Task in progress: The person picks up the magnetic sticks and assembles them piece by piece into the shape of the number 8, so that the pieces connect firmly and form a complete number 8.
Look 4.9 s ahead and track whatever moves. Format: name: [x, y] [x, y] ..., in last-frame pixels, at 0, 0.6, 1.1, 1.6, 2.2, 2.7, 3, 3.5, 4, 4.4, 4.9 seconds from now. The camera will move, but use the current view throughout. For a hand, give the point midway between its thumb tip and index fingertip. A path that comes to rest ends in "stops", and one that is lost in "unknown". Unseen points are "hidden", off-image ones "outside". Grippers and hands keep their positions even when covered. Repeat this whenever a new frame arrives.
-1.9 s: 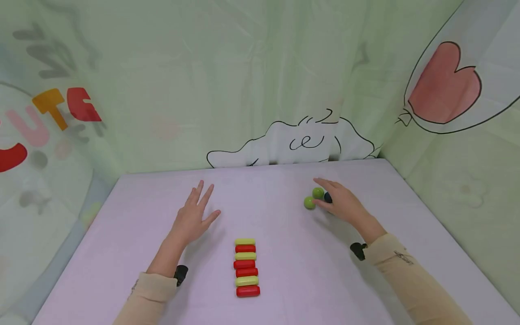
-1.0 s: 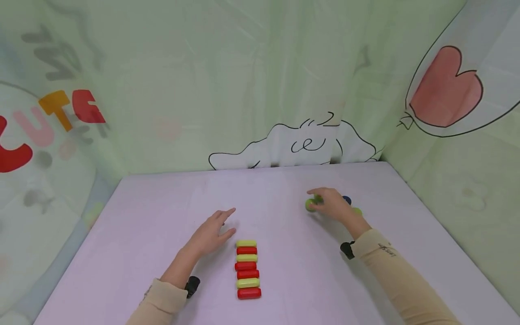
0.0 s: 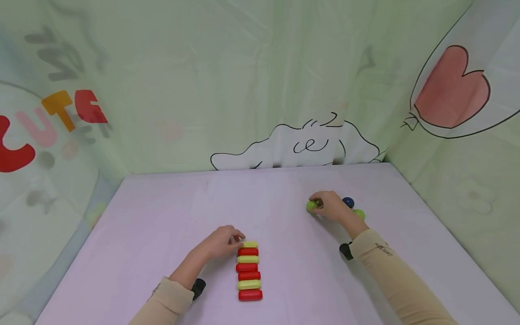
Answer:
yellow magnetic stick: [249, 245] [249, 244] [251, 240] [258, 232] [261, 222] [265, 217] [267, 217] [271, 217] stops
green magnetic ball: [312, 207] [312, 207] [311, 208] [308, 212] [302, 215] [295, 217] [290, 218] [284, 217] stops
left hand: [255, 243] [256, 244] [258, 239] [265, 230] [269, 221] [273, 216] [275, 215] [278, 215] stops
right hand: [323, 206] [323, 206] [321, 207] [319, 211] [313, 214] [307, 217] [302, 216] [297, 216] stops

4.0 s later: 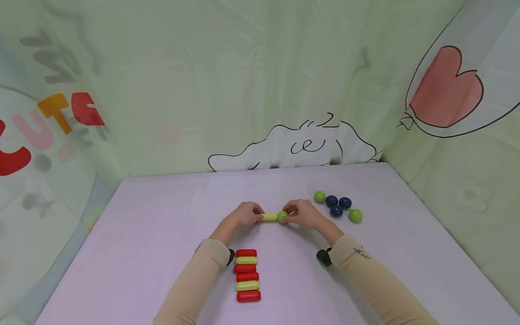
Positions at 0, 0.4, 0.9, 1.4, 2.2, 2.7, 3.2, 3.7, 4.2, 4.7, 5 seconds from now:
yellow magnetic stick: [269, 218] [269, 218] [269, 219] [265, 222] [254, 226] stops
green magnetic ball: [283, 217] [283, 217] [282, 217] [277, 216] [257, 213] stops
left hand: [275, 216] [275, 217] [277, 218] [276, 221] [265, 225] [265, 226] [267, 224] stops
right hand: [294, 216] [294, 216] [294, 215] [289, 214] [299, 207] [318, 202] [338, 203] [355, 203] [363, 207] [364, 212] [364, 215]

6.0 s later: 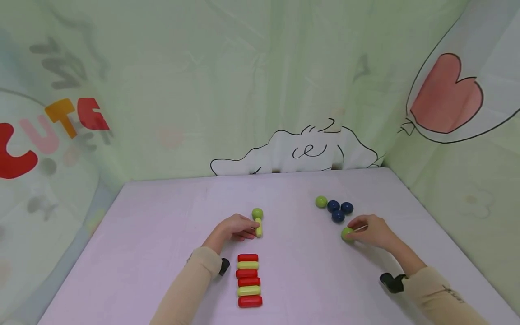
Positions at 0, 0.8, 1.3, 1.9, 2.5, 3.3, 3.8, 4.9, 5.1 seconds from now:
green magnetic ball: [348, 234] [330, 236] [313, 238] [294, 237] [278, 240] [265, 240] stops
right hand: [358, 233] [340, 234] [324, 235] [305, 236] [290, 238] [278, 238] stops

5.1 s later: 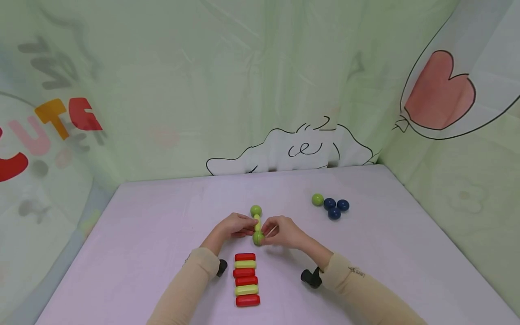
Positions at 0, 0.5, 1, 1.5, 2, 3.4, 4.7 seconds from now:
red magnetic stick: [245, 256] [245, 256] [245, 256] [245, 258] [250, 255] [274, 221] [270, 211]
right hand: [273, 237] [266, 247] [260, 254] [261, 257] [265, 254] [290, 221] [286, 210]

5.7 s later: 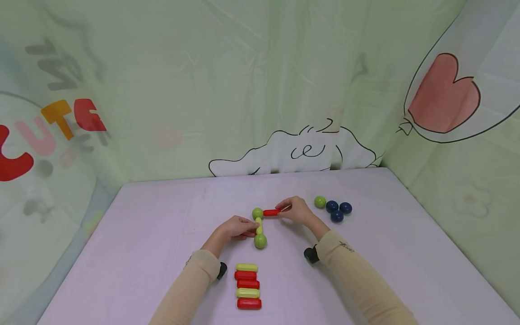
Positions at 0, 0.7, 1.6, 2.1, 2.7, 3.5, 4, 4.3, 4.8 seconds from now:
dark blue magnetic ball: [337, 217] [337, 217] [337, 217] [337, 217] [337, 217] [338, 217] [335, 220] [328, 222] [316, 222]
right hand: [290, 211] [296, 211] [320, 211] [336, 214] [344, 213] [348, 215] [345, 219] [340, 220] [329, 219]

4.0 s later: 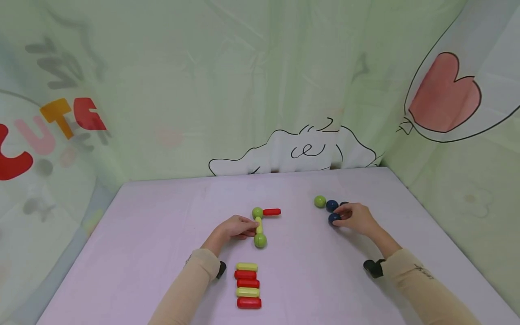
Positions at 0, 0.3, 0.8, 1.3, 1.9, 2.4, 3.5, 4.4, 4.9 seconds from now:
dark blue magnetic ball: [335, 219] [328, 221] [316, 221] [302, 218] [291, 215] [286, 213] stops
right hand: [345, 219] [340, 220] [329, 219] [316, 216] [303, 211] [299, 211] [300, 210] [296, 217] [286, 229]

